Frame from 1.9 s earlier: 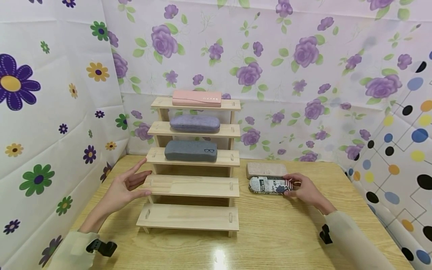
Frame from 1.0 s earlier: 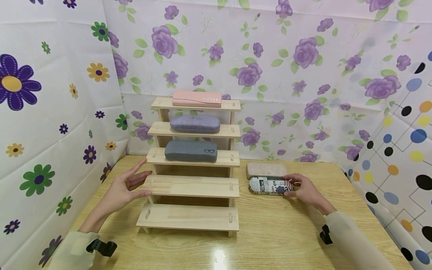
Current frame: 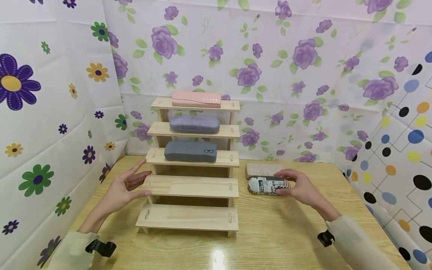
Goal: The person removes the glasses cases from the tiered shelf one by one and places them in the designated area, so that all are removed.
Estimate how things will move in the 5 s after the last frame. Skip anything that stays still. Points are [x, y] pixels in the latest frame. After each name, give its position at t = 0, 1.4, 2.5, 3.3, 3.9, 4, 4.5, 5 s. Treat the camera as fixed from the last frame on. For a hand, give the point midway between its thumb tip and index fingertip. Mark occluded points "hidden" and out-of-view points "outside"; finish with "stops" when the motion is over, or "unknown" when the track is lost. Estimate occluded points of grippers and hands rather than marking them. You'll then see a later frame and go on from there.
gray glasses case: [191, 151] [191, 151] [191, 151] [194, 151] [195, 152] [196, 152] [199, 153] [202, 155]
right hand: [271, 182] [233, 168] [211, 151] [211, 151] [207, 151] [208, 151] stops

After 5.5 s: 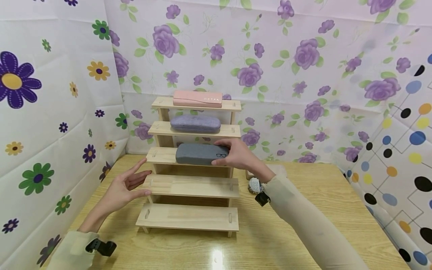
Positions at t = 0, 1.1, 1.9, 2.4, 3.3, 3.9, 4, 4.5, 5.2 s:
gray glasses case: [203, 154] [204, 154] [213, 157] [224, 159] [244, 163] [256, 166] [258, 167] [274, 172] [285, 179]
right hand: [210, 153] [211, 152] [221, 155] [232, 157] [251, 161] [264, 166] [266, 166] [281, 170] [292, 177]

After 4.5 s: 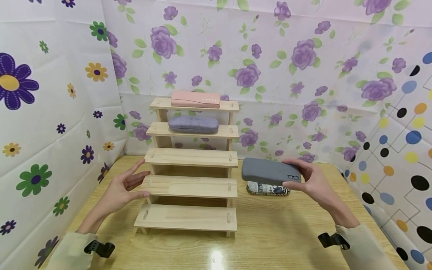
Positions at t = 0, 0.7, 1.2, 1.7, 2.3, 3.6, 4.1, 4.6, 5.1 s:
gray glasses case: [271, 172] [283, 179] [284, 192] [278, 202] [273, 203] stops
right hand: [279, 170] [289, 177] [289, 188] [283, 197] [277, 199] stops

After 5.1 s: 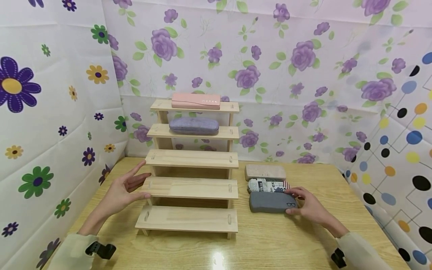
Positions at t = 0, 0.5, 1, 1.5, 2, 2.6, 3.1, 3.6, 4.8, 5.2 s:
right hand: [280, 199] [284, 196] [280, 193] [275, 194] [269, 190] [258, 184] [257, 185] [256, 179] [216, 133] [207, 126]

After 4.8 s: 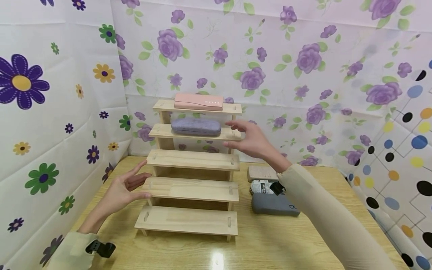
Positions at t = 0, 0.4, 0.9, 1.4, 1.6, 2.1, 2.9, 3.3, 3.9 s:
purple glasses case: [196, 127] [196, 126] [196, 127] [201, 128] [201, 128] [203, 128] [203, 128] [204, 128] [211, 130]
right hand: [221, 134] [211, 126] [207, 126] [211, 126] [210, 126] [209, 127] [209, 126] [210, 127] [218, 128]

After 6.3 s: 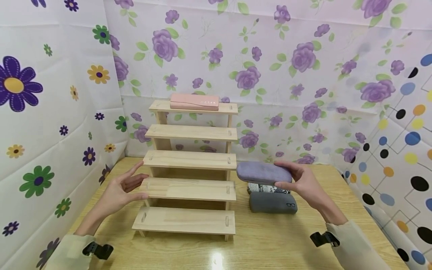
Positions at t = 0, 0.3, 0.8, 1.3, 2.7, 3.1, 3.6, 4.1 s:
purple glasses case: [265, 173] [271, 184] [278, 204] [279, 217] [278, 223] stops
right hand: [271, 172] [277, 181] [282, 200] [283, 212] [280, 219] [280, 220] [286, 221] [286, 220]

